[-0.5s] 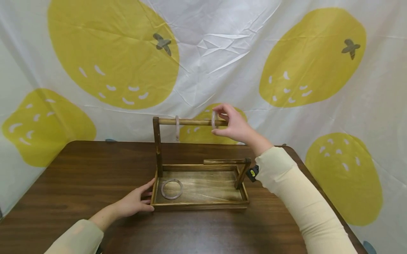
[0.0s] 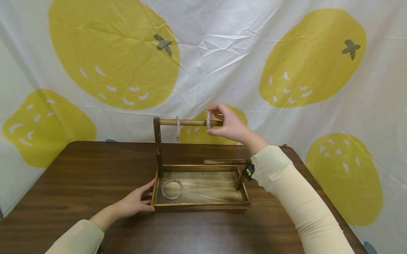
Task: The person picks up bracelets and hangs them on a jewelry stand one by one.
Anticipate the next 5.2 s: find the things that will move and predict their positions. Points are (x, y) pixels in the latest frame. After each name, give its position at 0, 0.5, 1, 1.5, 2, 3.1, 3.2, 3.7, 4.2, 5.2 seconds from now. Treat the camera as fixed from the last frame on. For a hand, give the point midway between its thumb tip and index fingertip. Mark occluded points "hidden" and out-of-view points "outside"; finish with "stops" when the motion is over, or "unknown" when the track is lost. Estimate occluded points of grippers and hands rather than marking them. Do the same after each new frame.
translucent pale pink bangle: (209, 122) (205, 122) (201, 123) (196, 124) (194, 126) stops
right hand: (210, 122) (206, 122) (202, 121) (197, 122) (195, 125) (194, 124) (195, 123) (196, 127) (192, 143) (177, 173)

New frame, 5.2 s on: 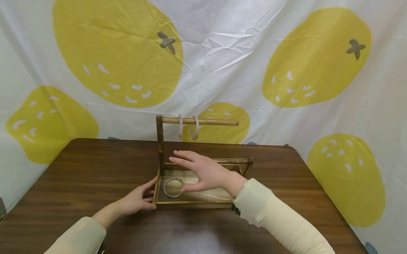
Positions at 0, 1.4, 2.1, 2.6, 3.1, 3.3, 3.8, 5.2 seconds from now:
translucent pale pink bangle: (173, 188) (173, 188) (173, 188) (172, 188) (172, 188) (172, 188) (173, 187) (177, 179)
right hand: (180, 172) (172, 183) (171, 184) (172, 185) (172, 186) (173, 185) (174, 183) (178, 177)

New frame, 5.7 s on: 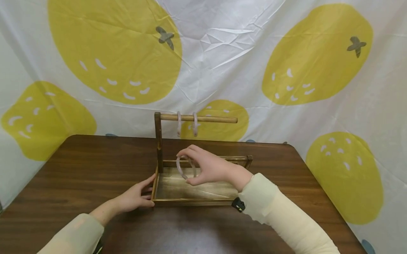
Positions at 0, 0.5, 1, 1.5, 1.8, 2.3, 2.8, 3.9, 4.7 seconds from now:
translucent pale pink bangle: (186, 167) (195, 159) (204, 152) (219, 140) (227, 135) (237, 129) (243, 125) (235, 118) (227, 116)
right hand: (185, 166) (194, 158) (204, 150) (219, 138) (226, 134) (236, 128) (242, 123) (234, 117) (226, 115)

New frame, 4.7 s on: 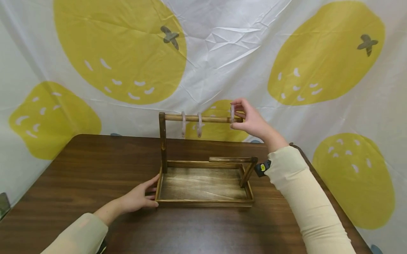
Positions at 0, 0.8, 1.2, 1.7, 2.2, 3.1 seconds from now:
translucent pale pink bangle: (232, 116) (222, 118) (219, 119) (214, 121) (213, 122) (213, 125)
right hand: (231, 115) (221, 117) (218, 118) (214, 119) (213, 121) (213, 125)

